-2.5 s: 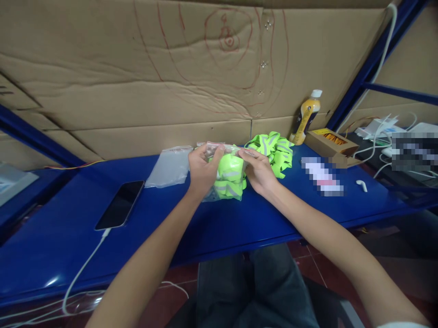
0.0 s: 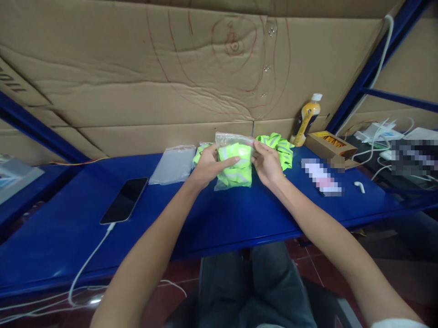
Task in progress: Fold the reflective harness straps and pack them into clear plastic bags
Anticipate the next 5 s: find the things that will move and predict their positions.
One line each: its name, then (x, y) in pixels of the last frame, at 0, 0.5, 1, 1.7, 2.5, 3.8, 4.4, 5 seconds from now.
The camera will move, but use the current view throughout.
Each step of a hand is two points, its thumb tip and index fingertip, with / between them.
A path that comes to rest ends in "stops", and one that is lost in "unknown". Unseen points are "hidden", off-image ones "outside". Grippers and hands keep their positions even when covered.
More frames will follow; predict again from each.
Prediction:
clear plastic bag with folded neon harness: (234, 164) (217, 151) (207, 142) (211, 154) (210, 157) (198, 143) stops
neon reflective harness with black buckle: hidden (230, 164) (237, 164) (238, 166) (238, 165) (223, 144) (237, 138) (229, 160)
right hand: (252, 140)/(248, 142) (226, 183)/(226, 163) (229, 178)/(240, 165) (229, 177)/(236, 162) (229, 181)/(235, 161) (242, 155)/(240, 141) (251, 149)/(247, 126) (239, 165)/(237, 133)

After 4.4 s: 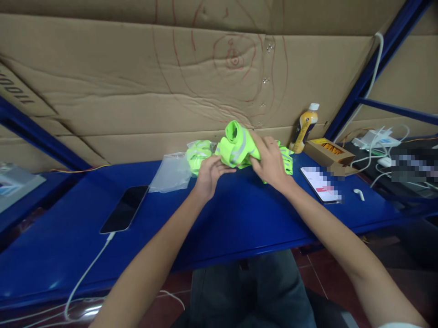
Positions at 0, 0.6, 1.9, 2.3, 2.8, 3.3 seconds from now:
neon reflective harness with black buckle: (237, 148) (229, 170) (238, 171) (239, 168) (237, 173) (238, 177)
left hand: (222, 156)/(229, 159) (230, 163)/(229, 153) (226, 163)/(232, 150) (234, 175)/(236, 152) (229, 173)/(237, 150) (238, 168)/(238, 159)
right hand: (251, 158)/(247, 136) (239, 174)/(237, 144) (259, 158)/(257, 157) (257, 156)/(257, 155) (249, 161)/(245, 152) (240, 163)/(237, 165)

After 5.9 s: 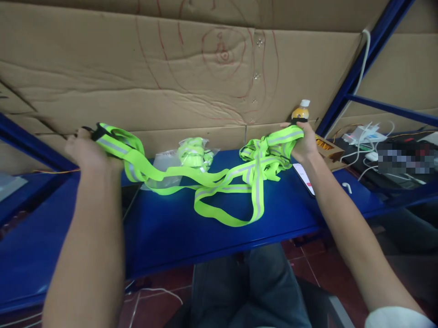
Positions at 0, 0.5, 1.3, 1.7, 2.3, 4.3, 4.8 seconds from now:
neon reflective harness with black buckle: (216, 180) (209, 160) (212, 185) (213, 186) (215, 186) (225, 178) (219, 178)
right hand: (295, 118)/(289, 128) (394, 112)/(396, 108) (244, 159)/(236, 142) (238, 169)/(227, 152) (236, 170)/(226, 150) (256, 158)/(242, 148) (238, 167)/(236, 143)

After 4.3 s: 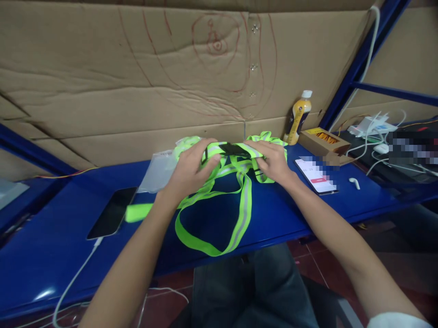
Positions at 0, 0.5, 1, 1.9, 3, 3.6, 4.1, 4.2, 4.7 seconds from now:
neon reflective harness with black buckle: (223, 178) (216, 178) (220, 177) (225, 174) (226, 178) (231, 172) (227, 165) (226, 162) (229, 157)
left hand: (225, 157)/(221, 145) (221, 156)/(222, 146) (211, 140)/(226, 158) (233, 160)/(234, 143) (224, 148)/(228, 162) (221, 166)/(236, 162) (233, 156)/(228, 157) (231, 152)/(224, 151) (226, 157)/(224, 148)
right hand: (256, 155)/(241, 145) (235, 165)/(233, 139) (244, 154)/(238, 147) (252, 156)/(239, 145) (244, 160)/(229, 155) (242, 170)/(235, 159) (239, 165)/(226, 150) (232, 166)/(226, 148) (229, 165)/(231, 145)

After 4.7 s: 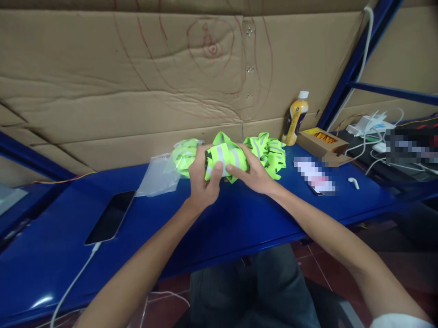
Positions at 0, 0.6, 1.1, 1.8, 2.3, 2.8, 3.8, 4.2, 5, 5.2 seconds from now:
neon reflective harness with black buckle: (225, 159) (230, 161) (226, 174) (229, 172) (237, 165) (237, 161) (226, 173) (233, 184) (225, 158) (220, 146)
left hand: (222, 160)/(220, 150) (224, 154)/(214, 160) (211, 137)/(236, 161) (232, 182)/(237, 162) (225, 151)/(233, 150) (221, 155)/(222, 142) (237, 171)/(229, 169) (242, 176)/(235, 170) (213, 147)/(211, 153) (189, 133)/(195, 135)
right hand: (226, 167)/(228, 147) (231, 171)/(236, 153) (236, 162)/(230, 156) (233, 172)/(231, 156) (238, 160)/(242, 147) (241, 153)/(246, 144) (226, 184)/(226, 157) (238, 187)/(233, 174) (247, 158)/(239, 154) (252, 152)/(246, 143)

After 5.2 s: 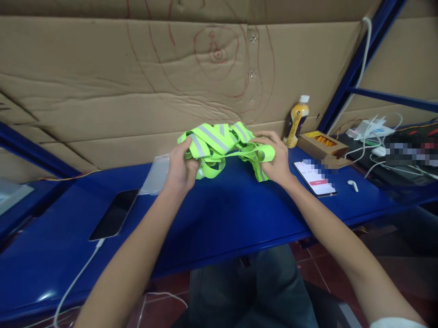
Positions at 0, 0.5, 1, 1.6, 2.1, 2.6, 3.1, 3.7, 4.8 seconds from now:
neon reflective harness with black buckle: (223, 148) (223, 153) (233, 161) (240, 171) (235, 172) (236, 176) (228, 167) (233, 170) (235, 168)
left hand: (194, 134)/(199, 136) (193, 132)/(206, 136) (223, 154)/(221, 149) (218, 163)/(225, 152) (224, 158)/(218, 153) (228, 165)/(231, 167) (208, 144)/(203, 154) (221, 158)/(219, 155) (231, 170)/(235, 160)
right hand: (254, 153)/(248, 145) (261, 136)/(254, 124) (236, 163)/(242, 153) (239, 146)/(253, 158) (233, 161)/(233, 150) (231, 169)/(226, 157) (242, 152)/(250, 144) (244, 154)/(237, 153) (236, 169)/(225, 150)

